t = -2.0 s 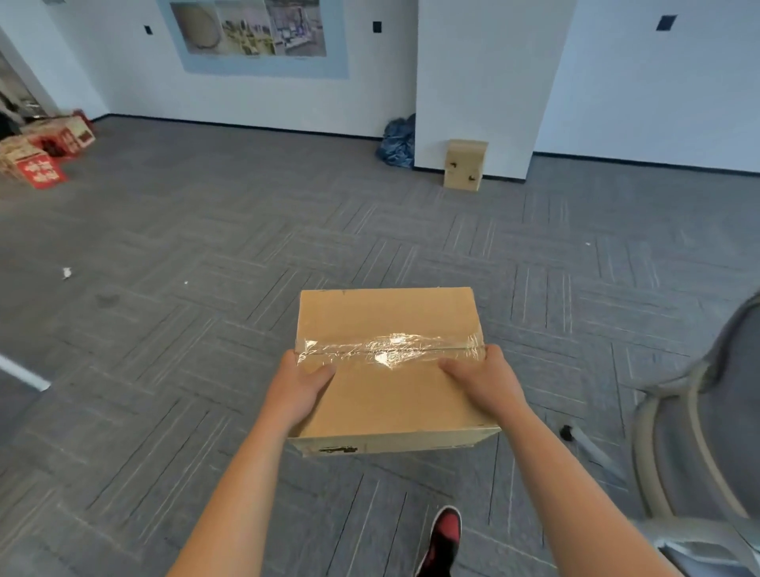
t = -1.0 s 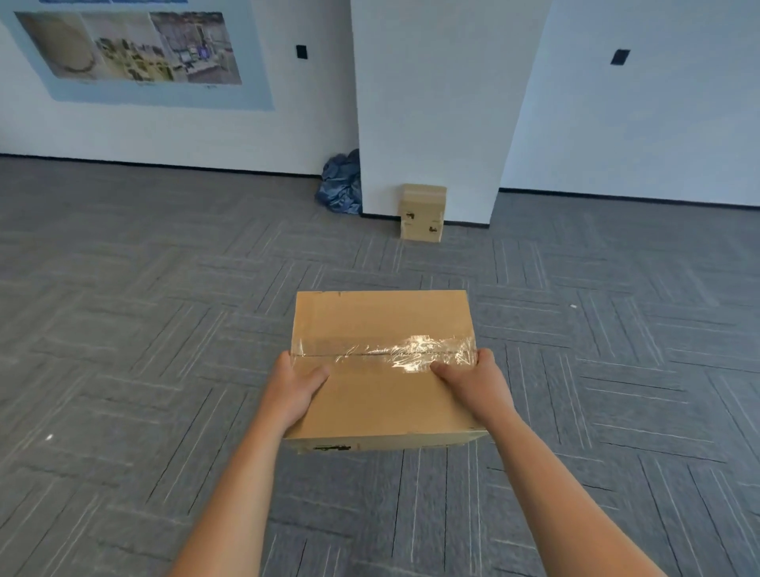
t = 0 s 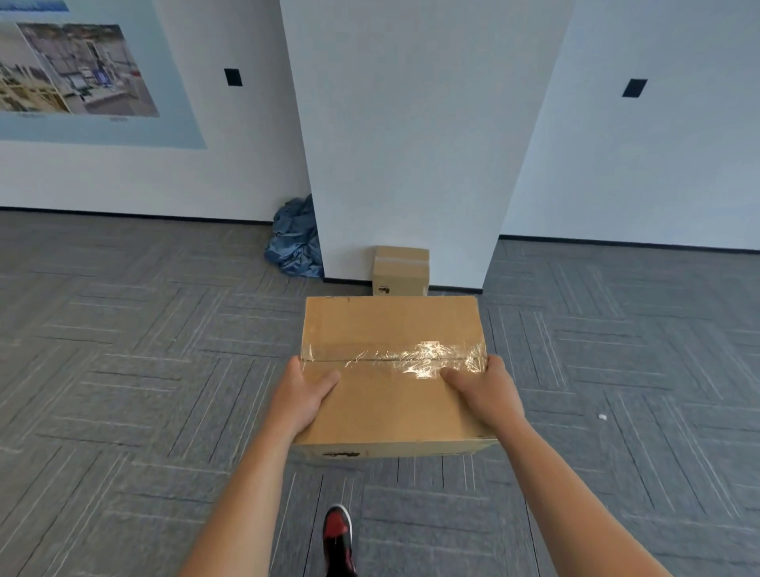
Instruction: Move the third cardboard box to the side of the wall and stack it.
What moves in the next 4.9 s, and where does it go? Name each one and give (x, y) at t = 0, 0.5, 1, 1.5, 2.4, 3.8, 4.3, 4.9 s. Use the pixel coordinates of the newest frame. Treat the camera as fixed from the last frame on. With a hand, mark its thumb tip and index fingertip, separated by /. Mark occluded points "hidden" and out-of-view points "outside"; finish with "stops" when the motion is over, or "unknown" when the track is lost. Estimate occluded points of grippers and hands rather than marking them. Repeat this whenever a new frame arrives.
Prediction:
taped brown cardboard box: (394, 374) (399, 296) (401, 254) stops
left hand: (340, 369)/(319, 360) (357, 241)/(344, 239) (380, 201)/(365, 201) (383, 221)/(374, 219) (382, 244)/(378, 243) (374, 255)/(381, 259) (369, 254)/(374, 254) (393, 247)/(384, 240)
right hand: (442, 366)/(478, 360) (423, 246)/(452, 255) (431, 203)/(450, 206) (423, 226)/(431, 223) (420, 246)/(426, 246) (431, 261)/(425, 265) (433, 260)/(429, 263) (416, 249)/(425, 246)

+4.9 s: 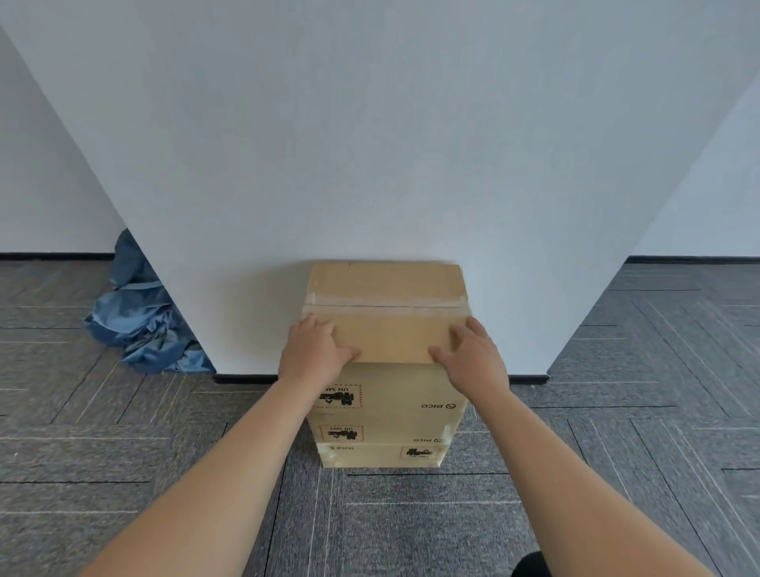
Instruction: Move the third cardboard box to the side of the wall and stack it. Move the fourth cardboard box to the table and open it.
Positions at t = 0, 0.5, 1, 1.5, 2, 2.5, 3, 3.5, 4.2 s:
taped brown cardboard box: (387, 331) (385, 332) (402, 355) (402, 355) (402, 355) (402, 355) hidden hidden hidden
left hand: (360, 344)/(330, 317) (365, 344)/(334, 324) (410, 245)/(383, 222) unknown
right hand: (432, 343)/(453, 327) (432, 343)/(448, 335) (459, 247)/(470, 232) unknown

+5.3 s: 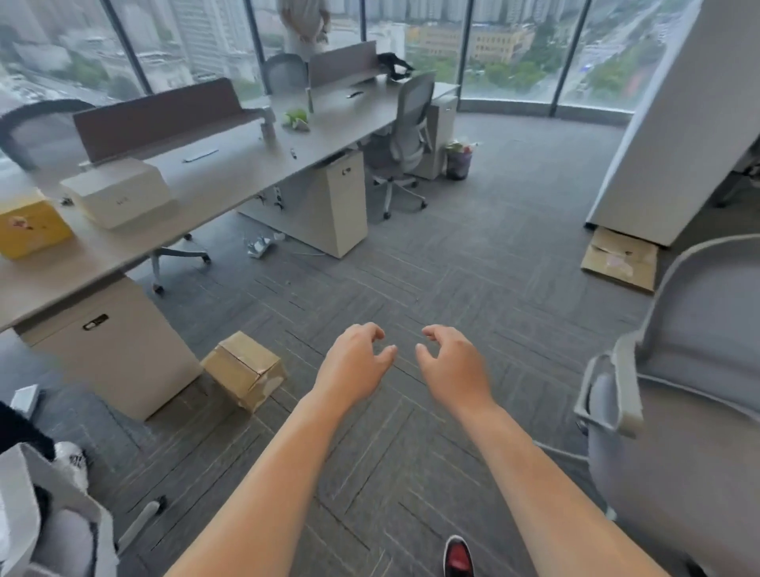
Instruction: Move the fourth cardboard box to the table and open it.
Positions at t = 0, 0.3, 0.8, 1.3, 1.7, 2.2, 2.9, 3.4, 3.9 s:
brown cardboard box with flaps: (245, 370) (245, 370) (245, 370) (245, 370) (245, 370) (245, 370) (245, 368) (240, 358) (186, 258)
left hand: (395, 344)/(382, 335) (367, 268)/(355, 266) (257, 223)/(250, 229) (190, 217)/(184, 224) (202, 250)/(197, 259) (239, 333)/(237, 344) (255, 362)/(240, 384) (244, 351)/(229, 370) (187, 247)/(157, 266)
right hand: (420, 344)/(424, 329) (388, 257)/(387, 249) (269, 209)/(269, 205) (210, 207)/(206, 207) (210, 237)/(205, 242) (236, 321)/(231, 321) (233, 360)/(219, 350) (230, 340)/(219, 331) (178, 225)/(170, 220)

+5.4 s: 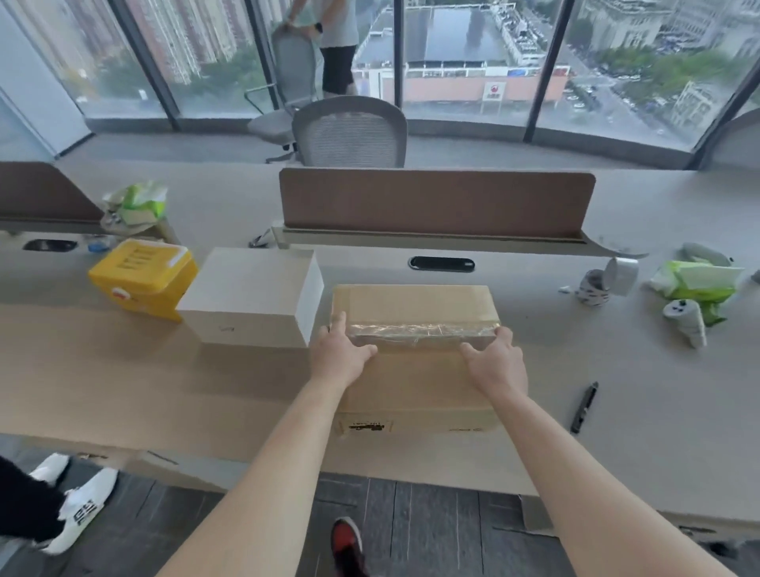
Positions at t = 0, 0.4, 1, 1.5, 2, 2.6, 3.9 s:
brown cardboard box with flaps: (414, 357) (424, 298) (433, 298) (460, 314) (466, 338) (440, 323) (439, 293)
left hand: (375, 342)/(339, 309) (394, 297)/(377, 277) (394, 296)/(372, 283) (387, 286)/(372, 288) (406, 348)/(404, 352) (384, 301)/(367, 298) (408, 261)/(401, 254)
right hand: (465, 343)/(495, 333) (473, 313)/(503, 304) (491, 309)/(510, 305) (526, 287)/(530, 310) (500, 349)/(504, 362) (494, 306)/(508, 309) (447, 259)/(448, 258)

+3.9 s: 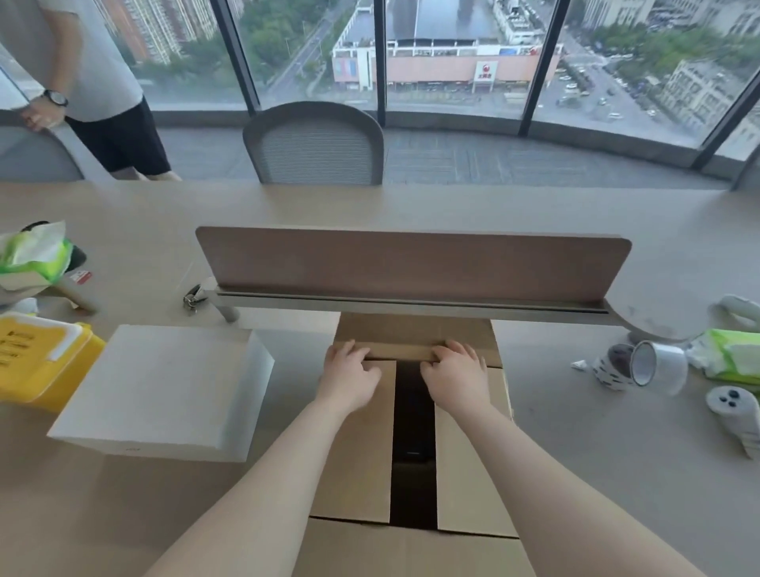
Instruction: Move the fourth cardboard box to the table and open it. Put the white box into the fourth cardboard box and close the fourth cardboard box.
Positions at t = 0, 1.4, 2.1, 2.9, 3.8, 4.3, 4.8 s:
brown cardboard box with flaps: (413, 440) (417, 457) (413, 450) (423, 453) (444, 438) stops
left hand: (373, 362)/(367, 344) (367, 428)/(371, 431) (338, 447)/(325, 422) (365, 447)/(346, 415) (213, 455)/(209, 425) (99, 412)/(104, 389) (114, 390)/(102, 364)
right hand: (428, 360)/(431, 350) (455, 445)/(463, 446) (475, 473)/(501, 429) (473, 449)/(507, 447) (278, 449)/(302, 412) (141, 405)/(179, 374) (166, 391)/(218, 367)

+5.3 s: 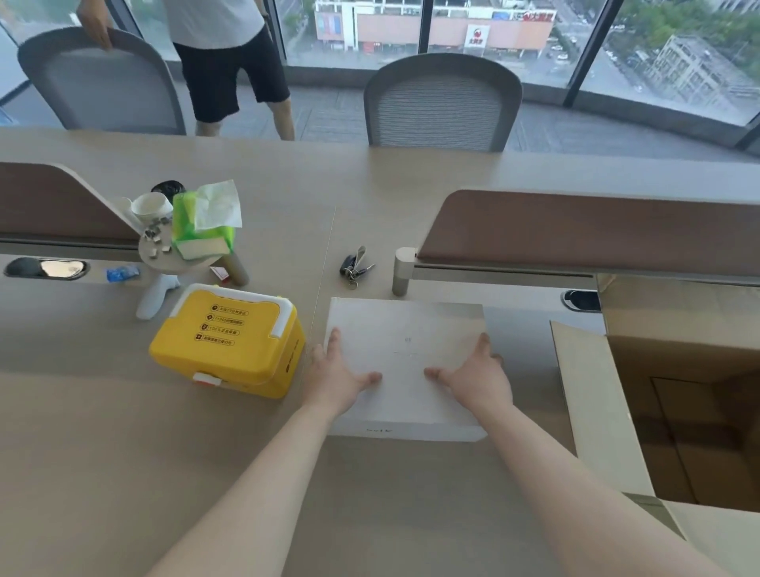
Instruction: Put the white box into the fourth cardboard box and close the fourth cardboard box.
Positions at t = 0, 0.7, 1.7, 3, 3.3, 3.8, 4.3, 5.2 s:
white box: (406, 368) (466, 311) outside (738, 430) stops
left hand: (380, 368)/(332, 325) (424, 299)/(355, 245) outside (727, 434)/(655, 386) (709, 445)/(677, 442) (736, 499)/(680, 426) (726, 492)/(677, 422) (724, 490)/(674, 423)
right hand: (427, 368)/(486, 334) (503, 302)/(580, 266) outside outside outside outside outside outside

